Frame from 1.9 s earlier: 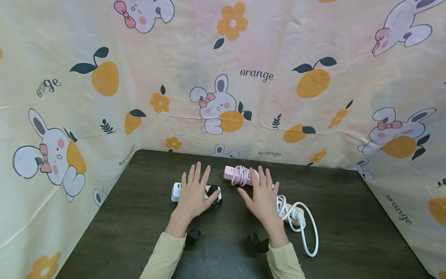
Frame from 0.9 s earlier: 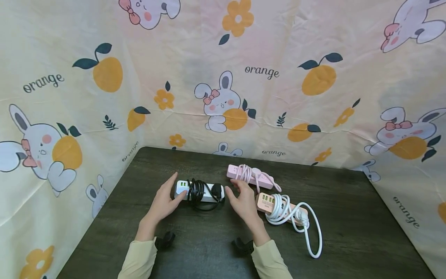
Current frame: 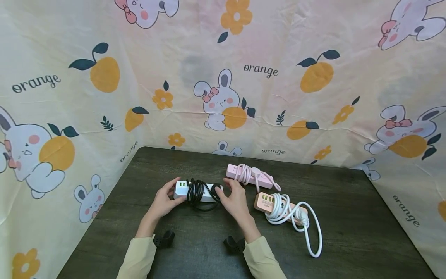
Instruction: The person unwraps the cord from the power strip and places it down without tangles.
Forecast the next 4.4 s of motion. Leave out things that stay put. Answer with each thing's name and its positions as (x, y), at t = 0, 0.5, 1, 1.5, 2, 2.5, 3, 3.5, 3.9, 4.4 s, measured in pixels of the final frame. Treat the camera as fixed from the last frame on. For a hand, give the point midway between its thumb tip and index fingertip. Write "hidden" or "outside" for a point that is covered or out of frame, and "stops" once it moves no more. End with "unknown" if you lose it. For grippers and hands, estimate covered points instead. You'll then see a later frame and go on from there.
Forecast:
white power strip with black cord: (199, 191) (199, 192) (197, 193) (211, 192) (231, 194) (238, 194) (239, 194) (240, 195) (231, 183) (227, 184)
left hand: (181, 188) (185, 193) (184, 195) (195, 194) (214, 195) (220, 195) (222, 194) (224, 195) (213, 187) (206, 187)
right hand: (219, 185) (220, 185) (223, 183) (234, 178) (250, 183) (257, 185) (259, 189) (257, 186) (259, 190) (268, 186)

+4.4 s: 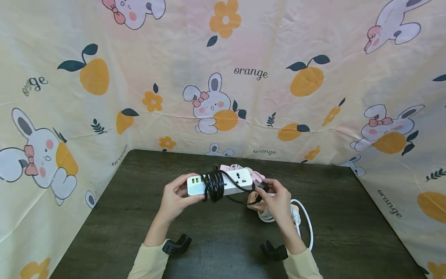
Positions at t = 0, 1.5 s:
white power strip with black cord: (220, 183) (211, 185)
left hand: (199, 187) (190, 189)
right hand: (260, 185) (326, 143)

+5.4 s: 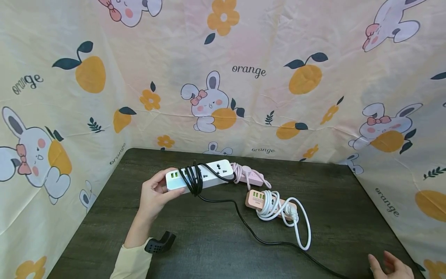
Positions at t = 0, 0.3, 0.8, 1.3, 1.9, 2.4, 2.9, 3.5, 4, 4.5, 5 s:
right hand: (382, 259) (362, 240) (336, 223) (302, 212) (270, 204) (245, 199) (221, 199) (215, 202) (240, 179) (248, 189) (230, 201)

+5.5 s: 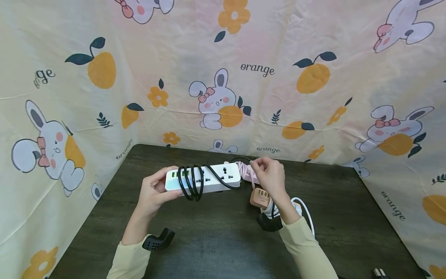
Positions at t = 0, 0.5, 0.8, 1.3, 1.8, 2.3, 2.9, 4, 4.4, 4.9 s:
white power strip with black cord: (203, 178) (205, 179) (203, 175) (199, 171) (198, 165) (200, 166) (202, 166) (204, 167) stops
left hand: (181, 181) (183, 181) (182, 180) (178, 176) (177, 170) (179, 169) (180, 169) stops
right hand: (253, 165) (291, 163) (302, 194) (325, 213) (308, 244) (305, 260) (301, 248) (227, 205) (209, 204) (210, 207)

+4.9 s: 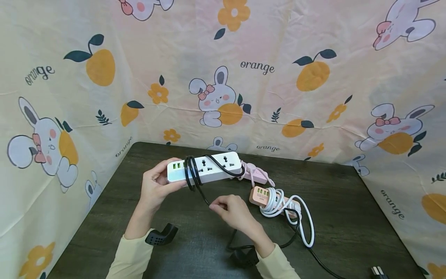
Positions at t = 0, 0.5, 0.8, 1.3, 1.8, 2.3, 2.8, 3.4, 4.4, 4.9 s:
white power strip with black cord: (204, 169) (202, 172) (200, 167) (199, 169) (201, 176) (206, 186) (190, 167) (183, 160) (188, 161) (190, 162)
left hand: (182, 172) (180, 174) (178, 171) (177, 171) (179, 178) (184, 183) (169, 171) (160, 165) (166, 166) (167, 167)
right hand: (210, 208) (248, 176) (243, 192) (262, 174) (312, 161) (348, 173) (376, 188) (356, 237) (319, 258) (298, 229)

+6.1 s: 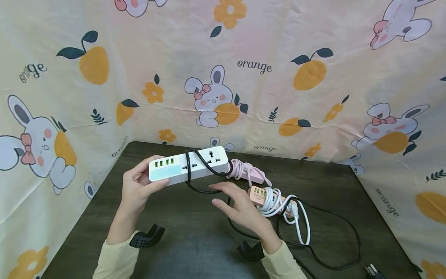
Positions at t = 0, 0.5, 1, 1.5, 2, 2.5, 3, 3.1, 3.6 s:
white power strip with black cord: (189, 165) (191, 170) (183, 168) (163, 172) (132, 180) (126, 191) (130, 198) (130, 199) (132, 203)
left hand: (165, 170) (167, 174) (160, 172) (140, 175) (112, 187) (108, 195) (113, 203) (114, 204) (115, 211)
right hand: (211, 195) (220, 178) (256, 181) (288, 189) (322, 199) (298, 256) (275, 269) (272, 270) (266, 270)

